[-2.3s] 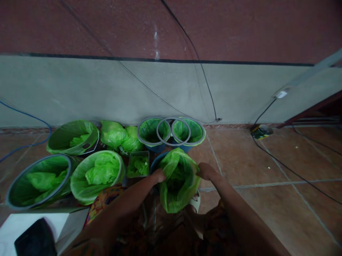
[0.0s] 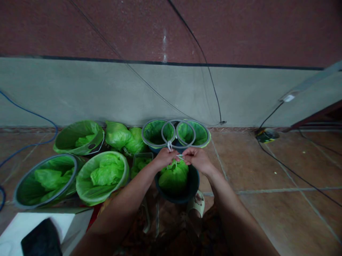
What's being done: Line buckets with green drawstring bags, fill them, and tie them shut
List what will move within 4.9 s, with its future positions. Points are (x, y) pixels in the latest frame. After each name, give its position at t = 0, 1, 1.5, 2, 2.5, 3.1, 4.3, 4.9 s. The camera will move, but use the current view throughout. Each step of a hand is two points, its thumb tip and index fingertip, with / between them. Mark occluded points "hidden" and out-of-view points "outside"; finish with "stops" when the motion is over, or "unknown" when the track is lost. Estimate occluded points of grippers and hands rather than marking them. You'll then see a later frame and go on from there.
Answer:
left hand: (180, 152)/(179, 158) (175, 157)/(171, 159) (178, 152)/(176, 157) (184, 162)/(179, 163) (182, 157)/(181, 164) (181, 155)/(181, 164) (180, 162)/(184, 161) (177, 160)/(177, 164)
right hand: (181, 158)/(183, 158) (185, 158)/(184, 162) (190, 155)/(187, 159) (182, 154)/(182, 159) (181, 152)/(179, 153) (185, 156)/(182, 157) (181, 165)/(178, 164) (185, 163)/(183, 164)

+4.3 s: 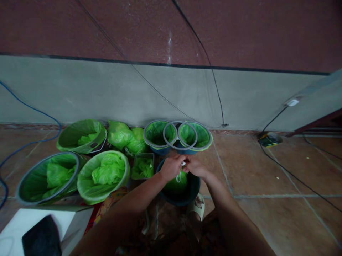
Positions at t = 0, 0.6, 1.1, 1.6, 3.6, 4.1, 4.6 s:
filled green drawstring bag: (176, 181) (177, 180) (178, 176) (176, 180) (122, 134) stops
empty green drawstring bag: (143, 168) (143, 168) (143, 168) (143, 168) (143, 168) (145, 168) (155, 160)
left hand: (182, 164)/(186, 163) (179, 161)/(178, 165) unknown
right hand: (183, 167)/(180, 165) (187, 165)/(185, 166) (186, 166)/(183, 167) (182, 181)/(175, 165) unknown

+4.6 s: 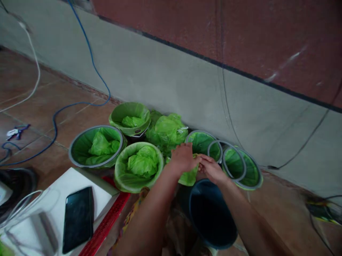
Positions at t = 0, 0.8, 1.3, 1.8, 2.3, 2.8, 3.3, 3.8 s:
empty green drawstring bag: (188, 171) (198, 210) (190, 211) (191, 203) (209, 185) (224, 159) (272, 181) (217, 195)
left hand: (201, 160)/(195, 147) (263, 208)/(252, 207) (269, 217)/(261, 220) (266, 209)/(254, 217) (220, 179)/(215, 181) (211, 151)/(209, 155) (267, 167)/(266, 152) (217, 192)/(222, 189)
right hand: (200, 157)/(200, 159) (256, 196)/(258, 175) (272, 206)/(266, 196) (262, 204)/(254, 195) (295, 213)/(285, 203) (305, 230)/(292, 205) unknown

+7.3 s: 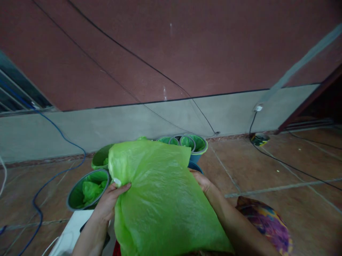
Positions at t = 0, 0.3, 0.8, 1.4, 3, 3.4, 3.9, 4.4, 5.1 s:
empty green drawstring bag: (163, 198) (173, 192) (175, 182) (179, 173) (184, 189) (181, 188) (180, 182) (180, 173) (187, 176)
left hand: (133, 188)/(131, 182) (140, 184)/(139, 178) (141, 179)/(139, 173) (140, 169)/(139, 157) (148, 184)/(150, 178) (147, 181)/(147, 179) (134, 172)/(134, 176) (174, 173)/(175, 173) (181, 176)/(181, 173)
right hand: (183, 175)/(181, 173) (203, 161)/(198, 163) (205, 165)/(206, 160) (226, 185)/(220, 162) unknown

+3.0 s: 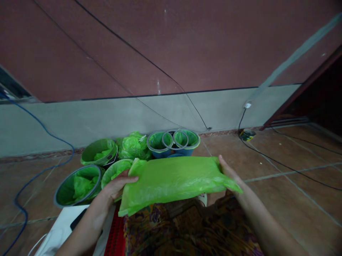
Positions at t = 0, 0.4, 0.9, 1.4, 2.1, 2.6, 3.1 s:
empty green drawstring bag: (176, 181) (174, 180) (173, 175) (173, 167) (180, 170) (185, 171) (182, 172)
left hand: (140, 178)/(143, 172) (139, 175)/(140, 173) (126, 166)/(126, 170) (167, 167)/(168, 167) (174, 170)/(174, 167) (168, 161)/(170, 162) (179, 171)/(180, 172)

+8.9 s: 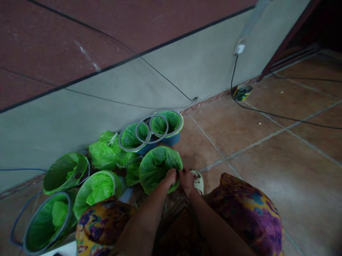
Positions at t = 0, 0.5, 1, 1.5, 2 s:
left hand: (179, 176)/(179, 176) (169, 166)/(166, 161) (174, 157)/(174, 159) (165, 160)/(165, 162) (154, 154)/(155, 153)
right hand: (180, 171)/(179, 169) (181, 153)/(181, 154) unknown

